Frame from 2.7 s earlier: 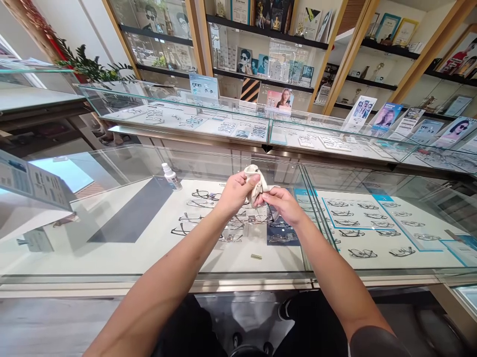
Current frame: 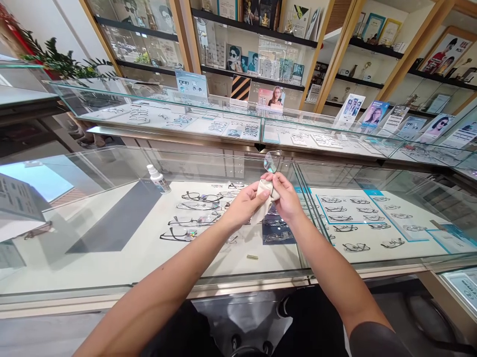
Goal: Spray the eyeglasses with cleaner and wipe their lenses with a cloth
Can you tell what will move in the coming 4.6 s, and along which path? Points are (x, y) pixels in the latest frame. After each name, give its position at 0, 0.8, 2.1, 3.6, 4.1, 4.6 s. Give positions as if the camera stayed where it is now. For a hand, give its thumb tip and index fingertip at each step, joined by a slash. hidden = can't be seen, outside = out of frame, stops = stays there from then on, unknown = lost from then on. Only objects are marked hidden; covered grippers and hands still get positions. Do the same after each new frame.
cream cleaning cloth: (263, 196) (258, 192) (263, 194) (257, 193) (263, 181) (272, 208)
black-framed eyeglasses: (271, 175) (267, 176) (272, 175) (280, 169) (273, 176) (300, 166)
left hand: (273, 190)/(275, 188) (268, 181)/(265, 189) (269, 190)/(268, 192) (252, 170)/(257, 184) (264, 181)/(272, 188) (274, 189)/(268, 208)
right hand: (273, 176)/(269, 183) (266, 179)/(258, 183) (273, 181)/(271, 183) (281, 174)/(280, 175) (270, 180)/(269, 183) (302, 166)/(300, 168)

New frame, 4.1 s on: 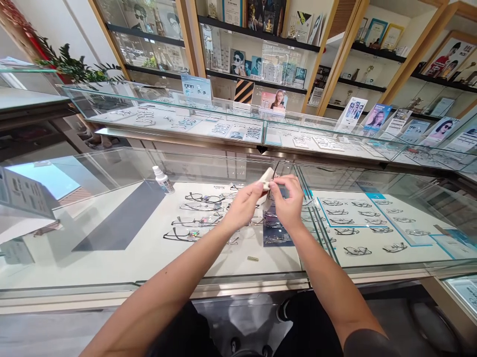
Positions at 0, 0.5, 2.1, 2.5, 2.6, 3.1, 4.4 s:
cream cleaning cloth: (265, 182) (273, 209) (83, 238) stops
black-framed eyeglasses: (274, 178) (300, 169) (286, 178) (281, 166) (284, 164) (272, 140) (250, 117)
left hand: (265, 183)/(273, 190) (275, 191)/(269, 210) unknown
right hand: (271, 182)/(270, 185) (303, 168)/(301, 171) (289, 179)/(289, 181) (286, 174)/(287, 177) (283, 167)/(286, 171) (277, 149)/(282, 158) (270, 135)/(278, 112)

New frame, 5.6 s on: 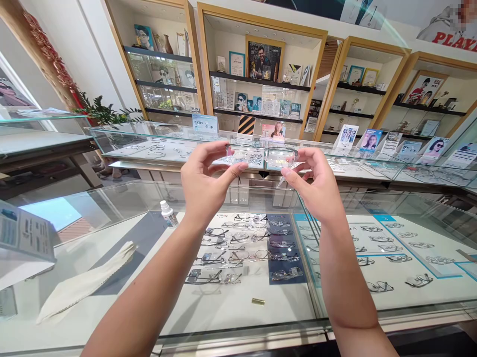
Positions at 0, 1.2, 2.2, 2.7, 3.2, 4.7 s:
left hand: (247, 164)/(230, 146) (253, 167)/(233, 148) (255, 168)/(236, 148) (256, 169)/(237, 151) (256, 169)/(236, 151) (248, 165)/(227, 144)
right hand: (283, 170)/(293, 156) (285, 170)/(289, 160) (287, 171)/(292, 156) (288, 170)/(290, 156) (288, 168)/(289, 155) (281, 169)/(284, 146)

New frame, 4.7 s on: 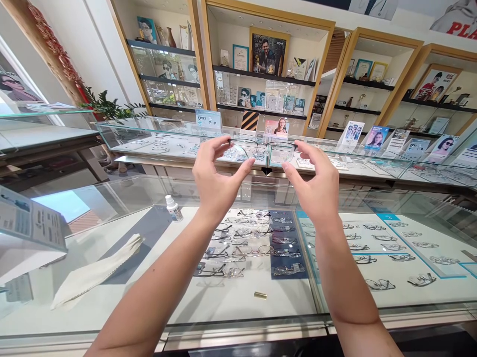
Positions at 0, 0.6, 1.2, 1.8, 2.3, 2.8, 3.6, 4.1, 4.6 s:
black-framed eyeglasses: (261, 152) (265, 154) (262, 154) (265, 156) (267, 159) (264, 166) (268, 156) (257, 158) (266, 188)
left hand: (253, 160)/(232, 139) (257, 167)/(230, 141) (254, 162)/(229, 136) (256, 164)/(239, 140) (259, 167)/(241, 140) (268, 181)/(261, 151) (261, 168)/(255, 167) (268, 169)/(262, 172) (261, 195)/(259, 199)
right hand: (286, 164)/(290, 141) (301, 150)/(294, 149) (300, 152)/(295, 152) (299, 156)/(293, 152) (300, 156)/(295, 149) (278, 172)/(278, 176) (276, 165)/(277, 170) (267, 174)/(256, 171) (304, 162)/(317, 189)

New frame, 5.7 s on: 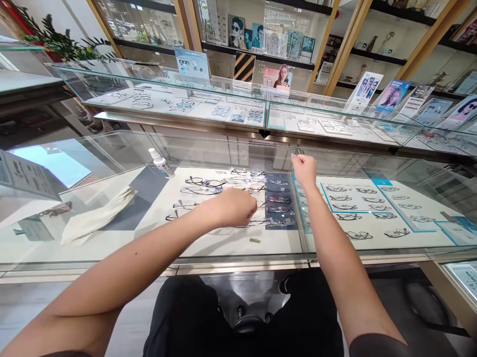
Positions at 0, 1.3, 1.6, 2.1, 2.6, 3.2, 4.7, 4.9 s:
black-framed eyeglasses: (250, 216) (240, 220) stops
thin rose-gold eyeglasses: (250, 185) (258, 183) (252, 162) (248, 163) (249, 165) (249, 158) (254, 163) (253, 163)
left hand: (242, 217)/(243, 222) (254, 188)/(253, 191) (253, 165)/(250, 168) (248, 162)/(247, 165) (249, 164)/(248, 166) (246, 162)/(245, 165) (253, 169)/(251, 171) (252, 169)/(251, 170)
right hand: (294, 156)/(303, 166) (289, 159)/(291, 166) (277, 164)/(273, 166) (257, 169)/(261, 178) (256, 170)/(259, 173) (284, 155)/(286, 148) (260, 172)/(254, 159) (260, 173)/(255, 159)

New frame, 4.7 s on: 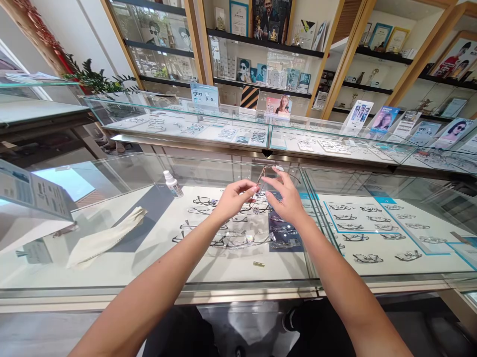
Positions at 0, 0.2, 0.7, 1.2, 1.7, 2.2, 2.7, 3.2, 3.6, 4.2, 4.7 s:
thin rose-gold eyeglasses: (261, 183) (260, 184) (243, 174) (236, 171) (260, 184) (264, 182) (282, 174) (285, 170) (271, 178) (259, 186) (253, 190)
small white spray bottle: (172, 183) (172, 183) (172, 183) (172, 183) (172, 183) (172, 183) (170, 179) (176, 166) (216, 178) (237, 188) (239, 187)
left hand: (261, 190)/(258, 191) (260, 190)/(258, 190) (246, 176)/(244, 179) (241, 173)/(239, 176) (262, 190)/(259, 193) (238, 175)/(239, 176) (187, 184)/(166, 174) (192, 173)/(182, 169) (195, 151)/(221, 182) (232, 169)/(244, 191) (242, 176)/(244, 191)
right hand: (267, 193)/(261, 180) (267, 193)/(262, 180) (272, 189)/(272, 185) (272, 188)/(270, 187) (256, 198)/(253, 191) (261, 195)/(256, 186) (275, 187)/(269, 178) (278, 184)/(272, 176) (266, 192)/(258, 185) (260, 196)/(252, 195) (256, 202)/(248, 202)

